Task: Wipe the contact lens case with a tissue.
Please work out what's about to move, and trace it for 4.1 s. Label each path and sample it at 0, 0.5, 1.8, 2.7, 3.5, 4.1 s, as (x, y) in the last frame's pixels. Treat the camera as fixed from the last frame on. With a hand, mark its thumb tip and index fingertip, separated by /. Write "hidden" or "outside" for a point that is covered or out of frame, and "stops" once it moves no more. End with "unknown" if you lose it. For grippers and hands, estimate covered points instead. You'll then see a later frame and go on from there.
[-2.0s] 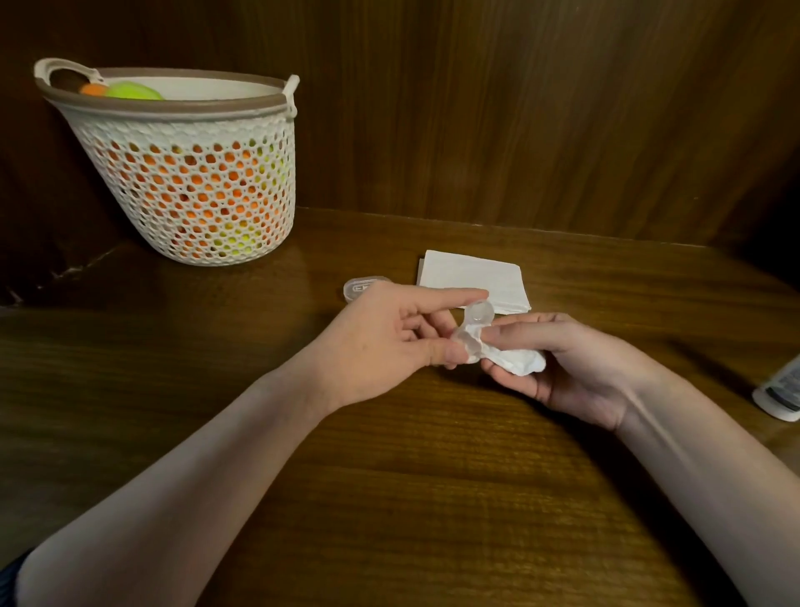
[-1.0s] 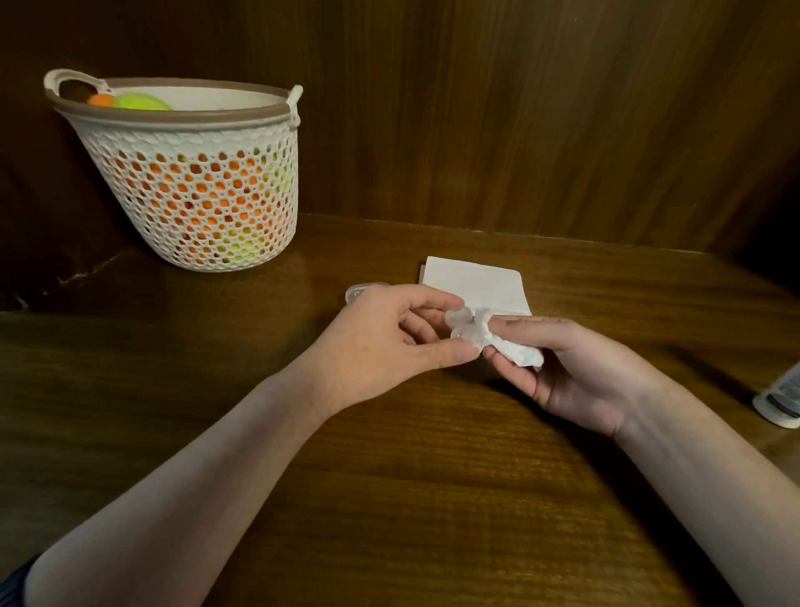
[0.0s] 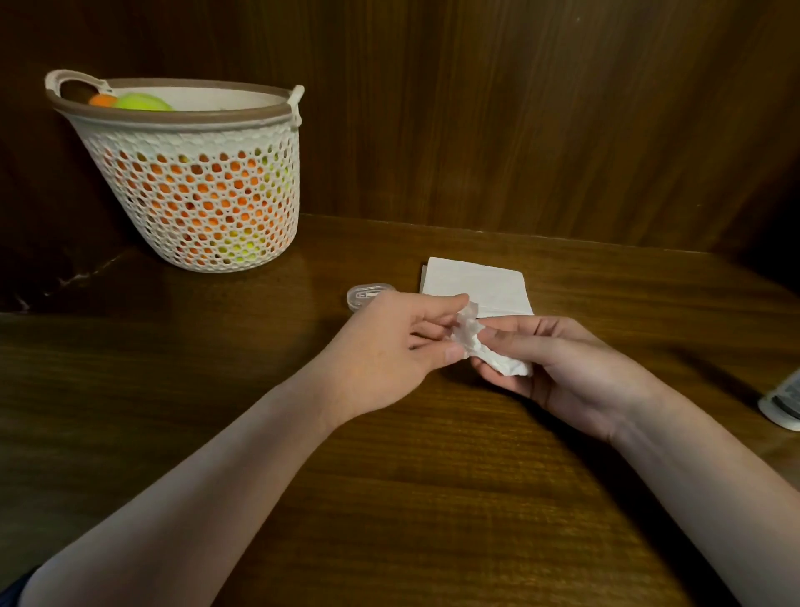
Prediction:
clear contact lens case: (465, 325) (469, 325) (477, 334) (474, 318) (483, 340) (487, 326)
crumpled white tissue: (499, 357) (508, 316) (483, 295) (489, 310) (484, 297) (505, 278)
left hand: (451, 352)/(465, 288) (462, 344)/(472, 316) (470, 332)/(489, 324) (461, 320)/(477, 309) (474, 341)/(497, 353) (470, 338)/(481, 301)
right hand: (485, 343)/(463, 335) (488, 317)/(481, 293) (489, 308)/(476, 305) (493, 308)/(483, 296) (493, 309)/(475, 319) (511, 296)/(488, 296)

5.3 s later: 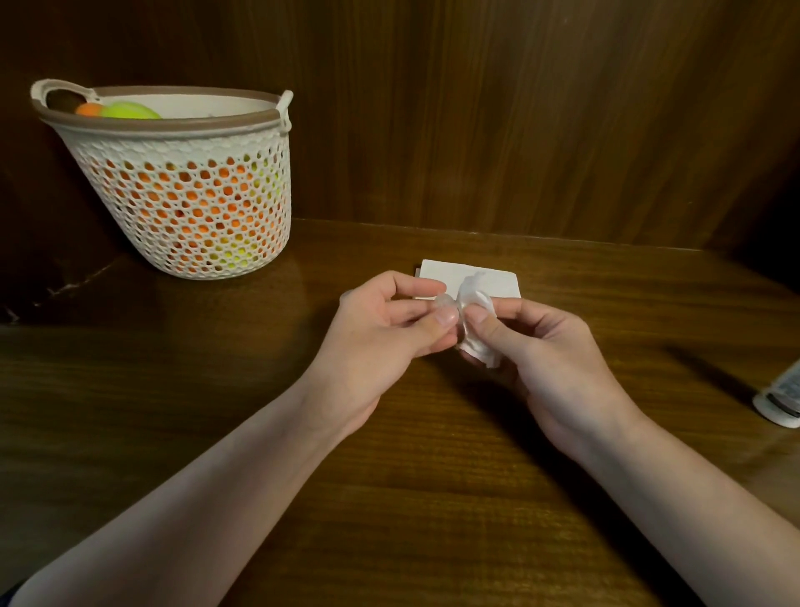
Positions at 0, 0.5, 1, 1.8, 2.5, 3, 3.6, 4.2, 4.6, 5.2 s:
clear contact lens case: (450, 309) (456, 304) (458, 315) (456, 297) (460, 301) (453, 323) (487, 401) stops
crumpled white tissue: (476, 315) (490, 308) (484, 315) (489, 299) (501, 297) (540, 291) (546, 300) (536, 315) (521, 325) (497, 310)
pink lens case cap: hidden hidden hidden hidden hidden (507, 346) (507, 346) (507, 346) (500, 346) (467, 326)
left hand: (451, 320)/(445, 288) (447, 309)/(453, 280) (453, 324)/(454, 289) (446, 307)/(455, 282) (446, 313)/(457, 291) (444, 324)/(450, 305) (480, 409)/(503, 365) (458, 353)/(479, 333) (452, 347)/(475, 331) (455, 334)/(464, 310)
right hand: (471, 312)/(462, 306) (485, 306)/(478, 290) (476, 309)/(470, 297) (483, 308)/(483, 291) (500, 289)/(474, 291) (532, 276)/(525, 278) (540, 287)/(540, 286) (498, 335)/(510, 312) (487, 348)/(496, 315) (457, 340)/(475, 288)

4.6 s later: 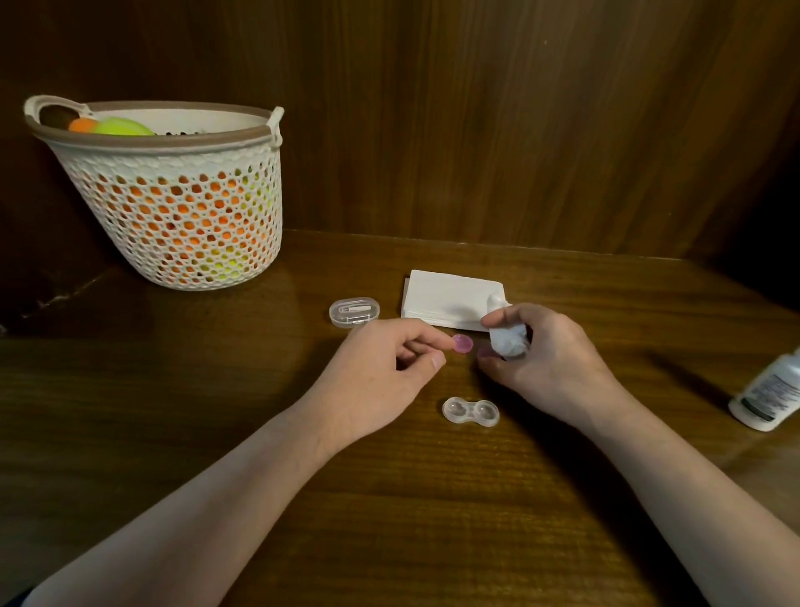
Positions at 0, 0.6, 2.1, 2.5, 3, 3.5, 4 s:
crumpled white tissue: (506, 334) (481, 320) (467, 340) (480, 339) (474, 326) (487, 329) (492, 334)
pink lens case cap: (485, 354) (451, 336) (442, 321) (440, 319) (443, 326) hidden hidden
left hand: (439, 356)/(461, 340) (441, 343)/(450, 320) (441, 339)/(441, 306) (440, 339)/(441, 301) (447, 342)/(447, 309) (439, 325)/(445, 304) (442, 333)/(450, 310)
right hand: (473, 357)/(483, 325) (443, 350)/(460, 299) (462, 325)/(463, 294) (478, 330)/(471, 311) (460, 328)/(459, 313) (450, 336)/(447, 324) (449, 333)/(452, 340)

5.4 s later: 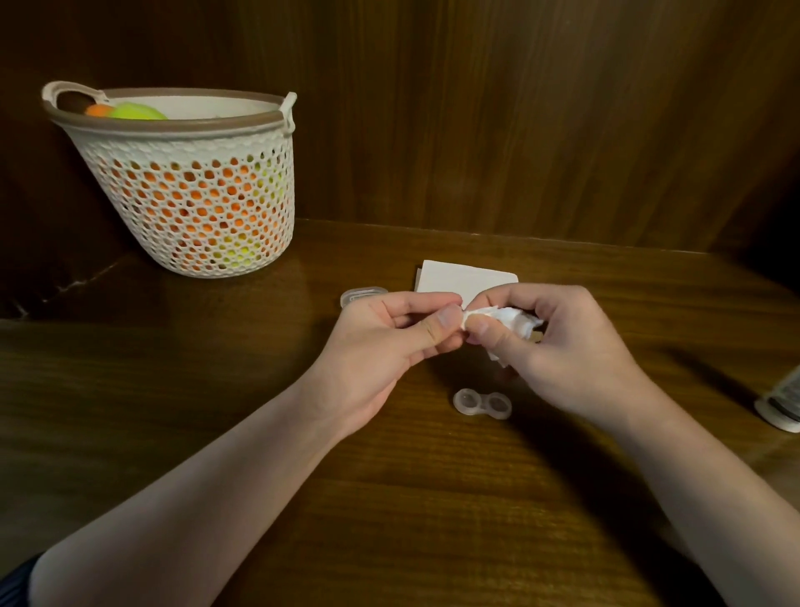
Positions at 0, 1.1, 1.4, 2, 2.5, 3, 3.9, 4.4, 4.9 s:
crumpled white tissue: (505, 323) (488, 325) (483, 329) (489, 338) (469, 346) (460, 324) (486, 322) (527, 292) (530, 287)
pink lens case cap: hidden (457, 297) (447, 318) (466, 339) (444, 303) hidden hidden (460, 359) (457, 367)
left hand: (457, 318)/(464, 297) (452, 310)/(458, 286) (456, 336)/(457, 293) (470, 339)/(442, 276) (442, 316)/(444, 279) (446, 339)/(464, 295) (466, 322)/(468, 298) (457, 365)/(473, 331) (474, 320)/(477, 297)
right hand: (462, 318)/(462, 320) (481, 301)/(472, 301) (477, 300)/(473, 296) (469, 309)/(473, 312) (467, 325)/(466, 323) (460, 314)/(464, 302) (483, 290)/(466, 321) (524, 275)/(513, 300) (529, 273)/(521, 290)

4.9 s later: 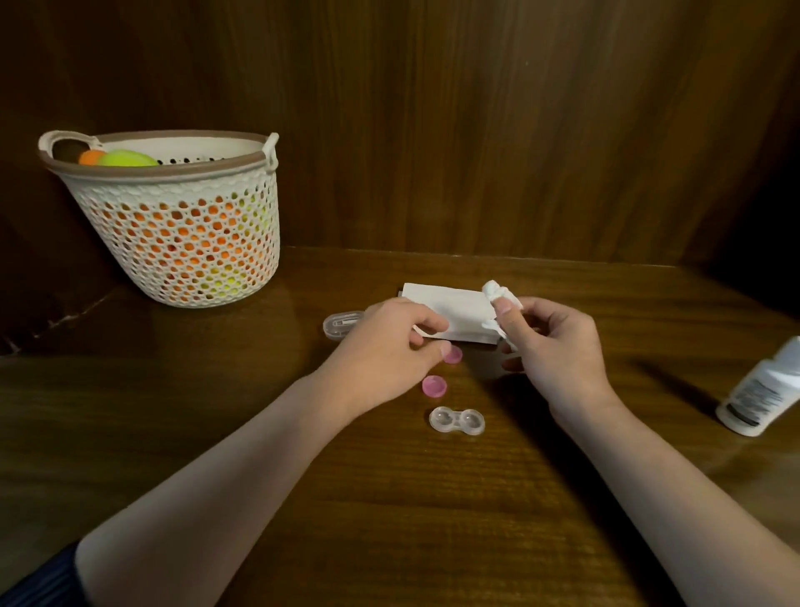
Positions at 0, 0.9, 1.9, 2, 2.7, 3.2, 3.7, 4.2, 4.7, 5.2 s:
crumpled white tissue: (499, 308) (447, 350) (444, 358) (447, 362) (453, 365) (474, 327) (465, 331) (465, 333) (452, 318) (449, 308)
pink lens case cap: (451, 354) (410, 341) (418, 331) (418, 333) (425, 335) (417, 333) (430, 336) stops
left hand: (448, 341)/(451, 318) (412, 353)/(412, 300) (419, 344)/(413, 290) (421, 346)/(415, 294) (426, 348)/(424, 296) (413, 337)/(413, 303) (424, 347)/(429, 305) (424, 348)/(424, 309) (429, 353)/(426, 305) (432, 343)/(425, 297)
right hand: (498, 294)/(491, 311) (439, 337)/(435, 331) (429, 335)/(429, 331) (427, 344)/(426, 342) (436, 339)/(433, 335) (472, 312)/(470, 296) (443, 338)/(445, 324) (436, 339)/(428, 322) (438, 346)/(449, 318) (438, 333)/(434, 325)

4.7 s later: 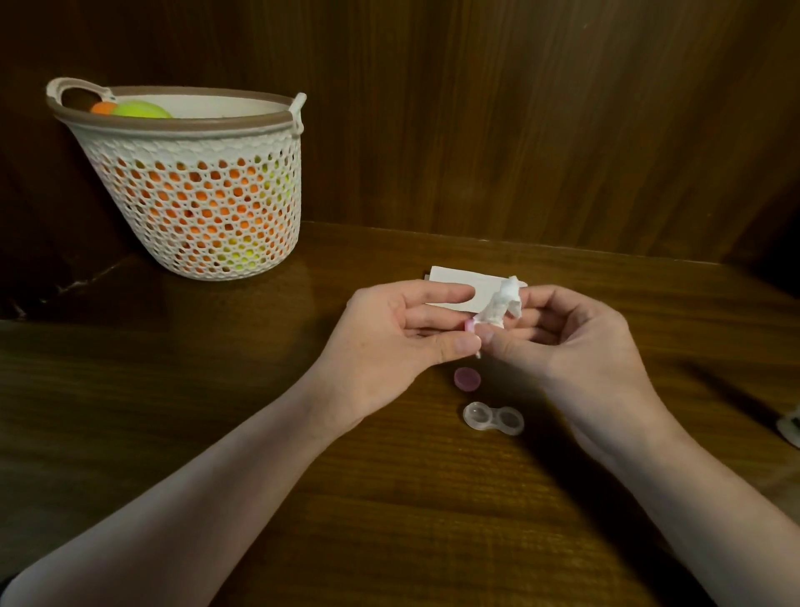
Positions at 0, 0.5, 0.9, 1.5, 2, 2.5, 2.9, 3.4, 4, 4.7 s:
crumpled white tissue: (501, 305) (501, 294) (494, 305) (491, 301) (479, 306) (492, 302) (486, 301) (487, 300) (487, 294) (500, 283)
pink lens case cap: (470, 327) (471, 320) (472, 326) hidden hidden (476, 334) (477, 335) (465, 318) (474, 325) (485, 334)
left hand: (468, 342)/(465, 290) (478, 333)/(466, 281) (467, 336)/(463, 289) (461, 353)/(467, 311) (457, 343)/(473, 308) (459, 332)/(459, 289) (470, 329)/(456, 284) (465, 331)/(450, 277) (464, 339)/(448, 285) (478, 340)/(456, 283)
right hand: (485, 336)/(495, 306) (489, 322)/(478, 313) (484, 337)/(472, 329) (480, 321)/(479, 314) (473, 337)/(474, 320) (485, 327)/(479, 323) (484, 329)/(476, 309) (485, 328)/(478, 314) (487, 325)/(473, 314) (497, 313)/(487, 305)

